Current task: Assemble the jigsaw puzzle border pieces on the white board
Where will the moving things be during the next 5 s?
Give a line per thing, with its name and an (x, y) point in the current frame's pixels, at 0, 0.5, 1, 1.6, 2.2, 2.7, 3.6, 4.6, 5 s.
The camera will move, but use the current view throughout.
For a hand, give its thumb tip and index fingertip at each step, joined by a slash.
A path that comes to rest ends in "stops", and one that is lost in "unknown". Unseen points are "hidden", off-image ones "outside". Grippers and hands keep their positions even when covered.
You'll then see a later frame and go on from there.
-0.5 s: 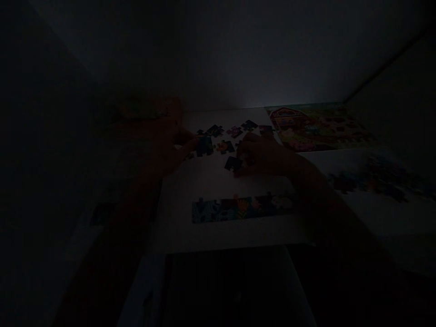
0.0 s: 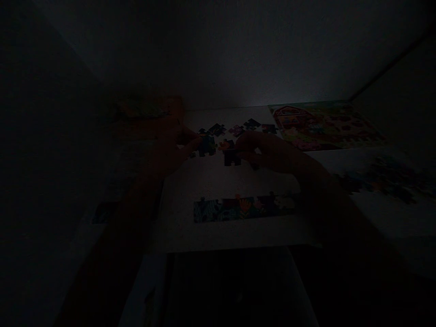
dark navy puzzle piece: (232, 158) (240, 140) (243, 137) (243, 142) (240, 160) stops
red patterned puzzle piece: (257, 161) (257, 161) (257, 161) (257, 161) (257, 161) (260, 161) (195, 194) stops
blue puzzle piece: (207, 145) (208, 149) (211, 164) (209, 165) (205, 159) (201, 152) (201, 157) stops
left hand: (202, 139)/(195, 142) (202, 139)/(197, 144) (207, 154)/(203, 157) (211, 163)/(203, 157) (209, 161)/(201, 154) (203, 156)/(197, 151) (201, 147)/(198, 147) stops
right hand: (236, 157)/(234, 152) (245, 135)/(244, 135) (249, 130)/(250, 130) (248, 136)/(248, 129) (245, 158)/(247, 148) (259, 166)/(263, 156) (197, 193)/(207, 183) (211, 204)/(205, 183) (211, 205)/(201, 183)

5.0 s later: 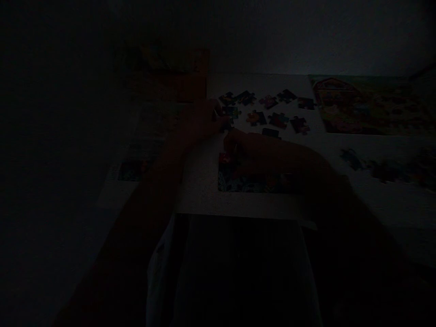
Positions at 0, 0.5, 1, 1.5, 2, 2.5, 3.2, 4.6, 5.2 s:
red patterned puzzle piece: (228, 160) (231, 151) (228, 156) (226, 161) (224, 166) (222, 163) (222, 166) (254, 123) (249, 133)
left hand: (227, 119)/(223, 118) (225, 117)/(219, 117) (225, 117)/(220, 118) (225, 118)/(220, 117) (226, 119)/(221, 117) (210, 118)/(201, 127) (248, 217)/(243, 190) (264, 221)/(253, 184) (268, 219)/(255, 181)
right hand: (234, 176)/(224, 153) (229, 158)/(229, 150) (223, 174)/(230, 168) (230, 185)/(226, 182) (225, 174)/(222, 169) (218, 166)/(222, 164) (215, 167)/(217, 163) (243, 118)/(248, 110) (246, 123)/(244, 117)

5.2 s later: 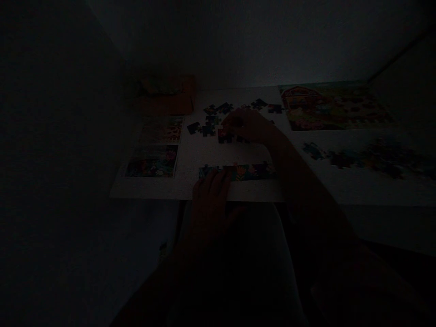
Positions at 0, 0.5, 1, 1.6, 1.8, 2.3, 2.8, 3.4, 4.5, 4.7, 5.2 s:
red patterned puzzle piece: (225, 135) (224, 139) (224, 139) (224, 139) (224, 139) (224, 139) (222, 138) (206, 142) stops
teal and crimson puzzle piece: (252, 124) (252, 124) (232, 117) (207, 159) stops
left hand: (244, 205)/(231, 173) (215, 149)/(204, 134) (204, 113)/(202, 120) (208, 159)/(204, 154) (206, 164)/(204, 153) (207, 164)/(203, 151) (212, 160)/(205, 151) (207, 131)/(209, 122) (207, 149)/(205, 135) (208, 148)/(204, 136) (204, 130)/(209, 127)
right hand: (223, 128)/(223, 124) (253, 124)/(258, 117) (233, 120)/(237, 110) (205, 159)/(214, 153) (206, 162)/(212, 154) (233, 135)/(240, 127) (227, 144)/(227, 135) (207, 144)/(215, 141) (209, 147)/(212, 143) (208, 148)/(211, 144) (273, 107)/(281, 100)

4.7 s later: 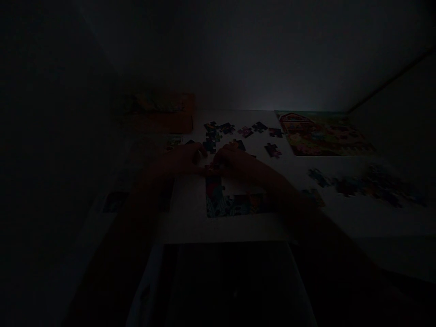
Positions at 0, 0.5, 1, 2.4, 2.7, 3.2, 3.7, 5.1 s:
dark navy puzzle piece: (249, 161) (249, 161) (249, 161) (249, 161) (249, 161) (249, 161) (249, 161) (249, 152)
dark maroon puzzle piece: (275, 133) (275, 133) (265, 132) (212, 158) (213, 159) (212, 157) (215, 160) (215, 160)
left hand: (211, 173)/(205, 158) (205, 151)/(209, 148) (208, 148)/(210, 144) (210, 157)/(204, 155) (210, 160)/(203, 155) (209, 162)/(201, 155) (213, 160)/(204, 155) (210, 150)/(212, 141)
right hand: (210, 172)/(213, 167) (273, 131)/(278, 124) (267, 129)/(271, 129) (215, 161)/(215, 155) (215, 162)/(214, 158) (216, 160)/(215, 154) (243, 139)/(243, 136) (251, 151)/(248, 146)

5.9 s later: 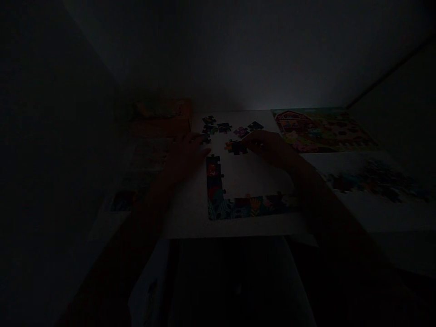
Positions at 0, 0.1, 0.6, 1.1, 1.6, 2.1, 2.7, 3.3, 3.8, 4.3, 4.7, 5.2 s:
orange and dark puzzle piece: (231, 146) hidden hidden hidden hidden hidden (233, 146) (247, 141) (250, 146) (251, 157) stops
dark navy puzzle piece: (239, 147) (236, 149) (225, 151) (212, 148) stops
right hand: (247, 146)/(240, 147) (244, 146)/(239, 146) (229, 151)/(230, 149) (228, 157)/(221, 149) (225, 170)/(214, 156) (225, 171)/(215, 156) (236, 151)/(235, 139) (245, 133)/(246, 131) (251, 134)/(251, 135) (256, 140)/(256, 136) (266, 149)/(267, 140) (268, 139)/(271, 135)

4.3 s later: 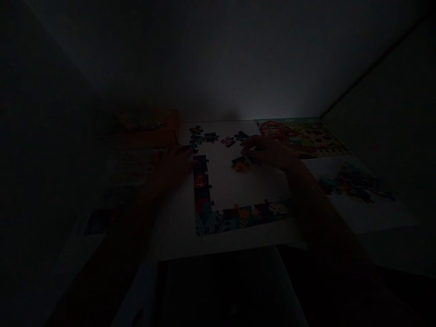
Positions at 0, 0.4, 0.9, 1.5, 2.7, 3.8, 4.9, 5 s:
dark and magenta puzzle piece: hidden (255, 157) (255, 154) (246, 163) (252, 158) (248, 162) hidden hidden
dark green-patterned puzzle piece: (241, 137) (241, 137) (241, 137) (241, 137) (241, 137) (206, 124) (227, 154) (226, 154)
left hand: (193, 159)/(193, 150) (192, 159)/(193, 150) (194, 158)/(193, 148) (194, 158)/(192, 149) (198, 163)/(191, 150) (181, 151)/(176, 152) unknown
right hand: (242, 149)/(243, 145) (252, 158)/(253, 148) (253, 149)/(256, 144) (244, 156)/(243, 154) (249, 149)/(249, 144) (205, 128)/(207, 117) (230, 150)/(226, 146) (229, 150)/(225, 145)

